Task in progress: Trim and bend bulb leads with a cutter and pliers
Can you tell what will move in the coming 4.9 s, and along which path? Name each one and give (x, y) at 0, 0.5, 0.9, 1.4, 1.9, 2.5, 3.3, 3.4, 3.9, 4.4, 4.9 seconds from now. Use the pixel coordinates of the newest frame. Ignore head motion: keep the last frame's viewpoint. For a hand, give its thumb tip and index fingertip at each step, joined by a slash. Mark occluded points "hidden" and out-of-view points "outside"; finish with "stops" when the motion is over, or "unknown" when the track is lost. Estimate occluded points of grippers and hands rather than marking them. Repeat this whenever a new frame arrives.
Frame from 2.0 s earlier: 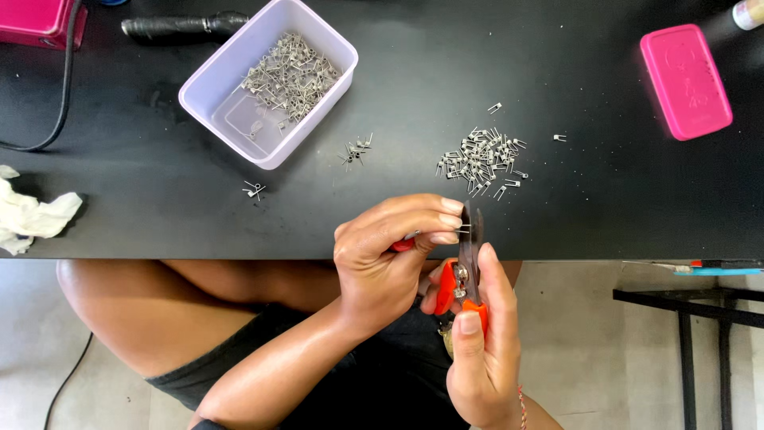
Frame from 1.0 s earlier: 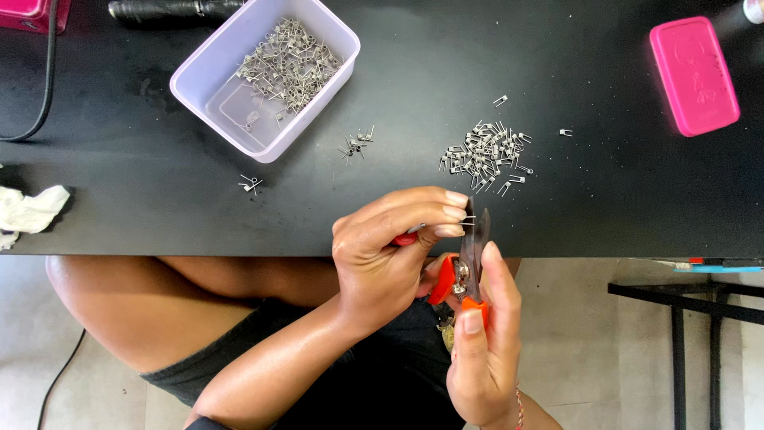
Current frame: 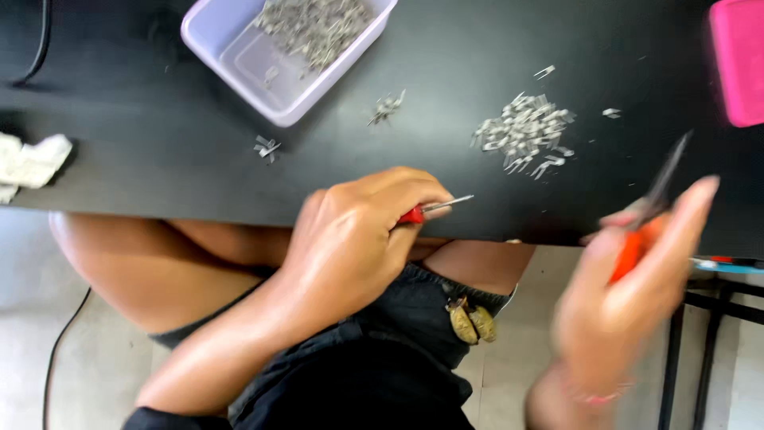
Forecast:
orange-handled cutter: (642, 222) (642, 198) (642, 177) stops
red-and-black screwdriver: (414, 215) (344, 228) (364, 286) (368, 278) (371, 271) (372, 272) (372, 270) (372, 270) (364, 290) (376, 333) (379, 322)
small wire coil with two leads: (454, 198) (412, 196) (412, 196) (436, 171) hidden hidden hidden hidden hidden hidden hidden
small wire coil with two leads: hidden hidden hidden hidden hidden hidden (387, 160) (391, 173) (408, 179) (441, 305) (438, 315)
tangled pair of wire coils: (380, 113) (380, 113) (380, 113) (380, 113) (378, 118) (393, 153) stops
left hand: (418, 209)/(444, 204) (379, 205)/(392, 182) (384, 293)/(391, 289) (383, 272)/(385, 264) (383, 276)/(386, 266) (382, 278)/(382, 270) (381, 276)/(381, 266) (380, 276)/(380, 269) (388, 297)/(391, 279) (396, 335)/(403, 319) (423, 319)/(414, 304)

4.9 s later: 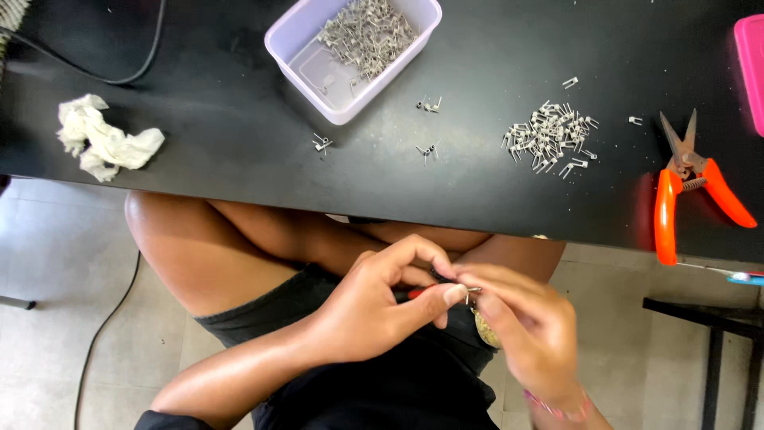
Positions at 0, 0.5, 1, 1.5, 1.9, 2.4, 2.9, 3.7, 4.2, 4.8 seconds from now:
red-and-black screwdriver: (417, 293) (467, 255) (422, 259) (419, 257) (421, 261) (404, 262) (456, 244) (466, 243) stops
yellow-handled pliers: (483, 325) (485, 317) (506, 302) (504, 300) (499, 303) (497, 309) (492, 308) (492, 310) (494, 308) (501, 314)
small wire coil with two leads: (469, 293) (469, 259) (470, 246) (467, 242) (469, 246) (451, 249) (457, 253) (464, 255) (465, 254) (467, 245)
left hand: (457, 290)/(449, 278) (460, 255)/(458, 256) (459, 248)/(463, 243) (454, 244)/(459, 243) (454, 250)/(457, 238) (438, 251)/(443, 245) (441, 257)/(452, 252) (445, 254)/(457, 256) (445, 255)/(456, 252) (452, 240)/(462, 229)
right hand: (487, 299)/(472, 280) (473, 325)/(489, 288) (515, 311)/(526, 297) (499, 309)/(520, 305) (494, 313)/(516, 311) (504, 309)/(518, 304) (492, 317)/(511, 313) (501, 315)/(513, 310) (499, 317)/(513, 311) (493, 323)/(515, 321)

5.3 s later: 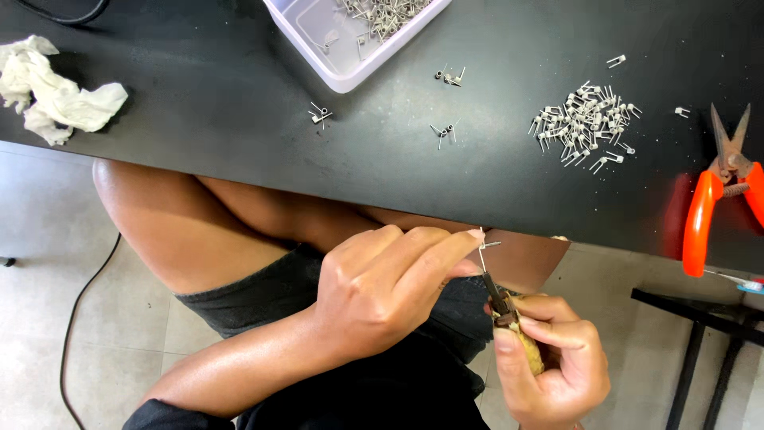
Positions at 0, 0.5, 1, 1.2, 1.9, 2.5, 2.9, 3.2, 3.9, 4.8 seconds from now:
red-and-black screwdriver: (489, 245) (480, 238) (457, 260) (445, 267) (489, 260) (496, 253) (451, 268) (475, 258) (455, 272) (436, 266)
yellow-handled pliers: (507, 320) (508, 314) (516, 319) (514, 320) (515, 314) (519, 308) (515, 318) (511, 307) (510, 308) (513, 317)
small wire coil with two leads: (482, 247) (474, 242) (487, 270) (489, 271) (486, 263) (491, 256) (494, 268) (485, 256) (483, 259) (486, 263)
left hand: (476, 257)/(474, 236) (458, 241)/(472, 234) (467, 269)/(479, 250) (473, 283)/(480, 256) (472, 276)/(472, 260) (468, 259)/(484, 252) (478, 281)/(489, 251) (466, 252)/(486, 256) (457, 252)/(487, 262) (471, 260)/(478, 235)
right hand: (502, 333)/(526, 330) (500, 328)/(525, 333) (515, 335)/(537, 326) (515, 338)/(540, 330) (513, 328)/(540, 321) (516, 323)/(539, 319) (515, 333)/(538, 326) (510, 321)/(532, 315) (507, 326)/(532, 319) (509, 331)/(533, 324)

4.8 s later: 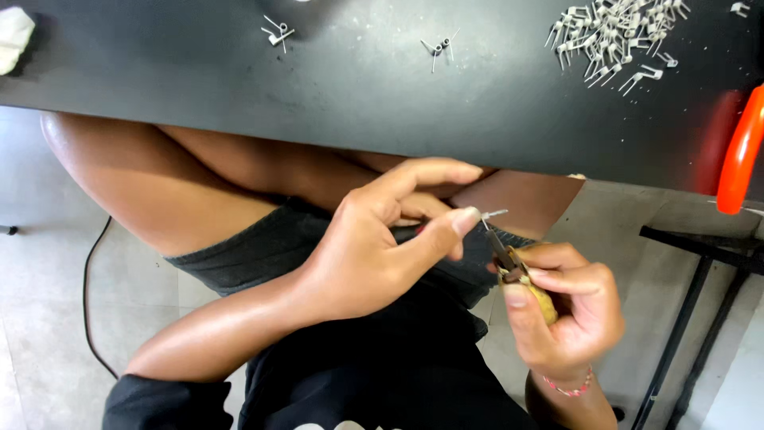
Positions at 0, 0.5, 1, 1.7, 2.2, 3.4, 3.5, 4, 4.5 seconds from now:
red-and-black screwdriver: (427, 223) (424, 230) (409, 256) (445, 309) (454, 311) (392, 248) (392, 242) (391, 222) (394, 223)
yellow-handled pliers: (516, 275) (518, 286) (514, 310) (480, 313) (487, 313) (495, 300) (491, 295) (478, 283) (482, 281)
small wire coil with two leads: (486, 217) (490, 226) (478, 249) (451, 321) (443, 299) (474, 258) (471, 255) (467, 233) (473, 232)
left hand: (468, 216)/(476, 185) (476, 226)/(471, 221) (453, 248)/(459, 246) (442, 312)/(436, 303) (435, 289)/(439, 297) (459, 246)/(451, 259) (457, 236)/(453, 250) (451, 210)/(446, 228) (457, 207)/(448, 225)
right hand: (511, 290)/(539, 281) (514, 301)/(545, 294) (527, 322)/(545, 311) (495, 331)/(471, 281) (488, 343)/(508, 324) (513, 323)/(528, 314) (505, 320)/(523, 309) (485, 306)/(512, 300) (483, 306)/(513, 301)

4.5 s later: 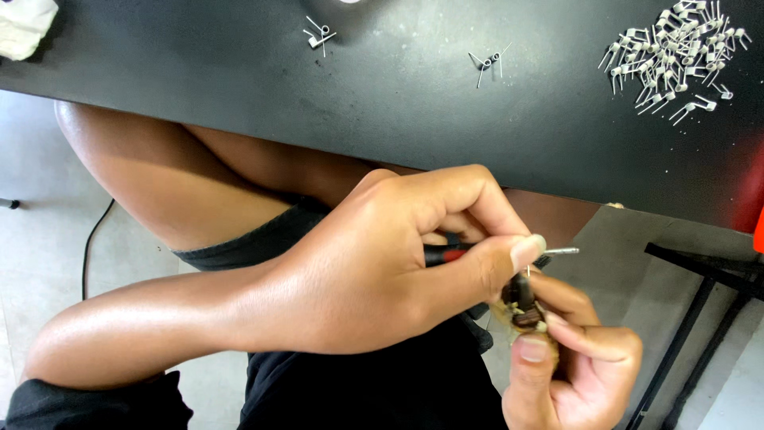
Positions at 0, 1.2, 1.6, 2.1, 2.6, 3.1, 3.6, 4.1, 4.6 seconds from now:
red-and-black screwdriver: (451, 254) (453, 332) (461, 306) (480, 308) (484, 315) (472, 302) (467, 309) (470, 280) (496, 143)
yellow-handled pliers: (525, 313) (558, 403) (560, 420) (580, 402) (583, 409) (583, 383) (570, 389) (560, 344) hidden
small wire coil with two leads: (529, 266) hidden hidden (558, 340) (542, 388) (527, 357) (528, 373) hidden hidden
left hand: (528, 247)/(511, 262) (490, 399)/(513, 356) (472, 387)/(473, 335) (524, 368)/(527, 350) (518, 370)/(531, 371) (509, 358)/(534, 340) (499, 354)/(517, 354) (489, 297)/(519, 308) (520, 121)/(537, 100)
right hand: (529, 343)/(557, 337) outside/(555, 376) (525, 392)/outside (530, 377)/(597, 392) (521, 376)/(575, 381) (524, 361)/(573, 352) (509, 373)/(552, 357) (540, 358)/(540, 311) (445, 289)/(446, 259)

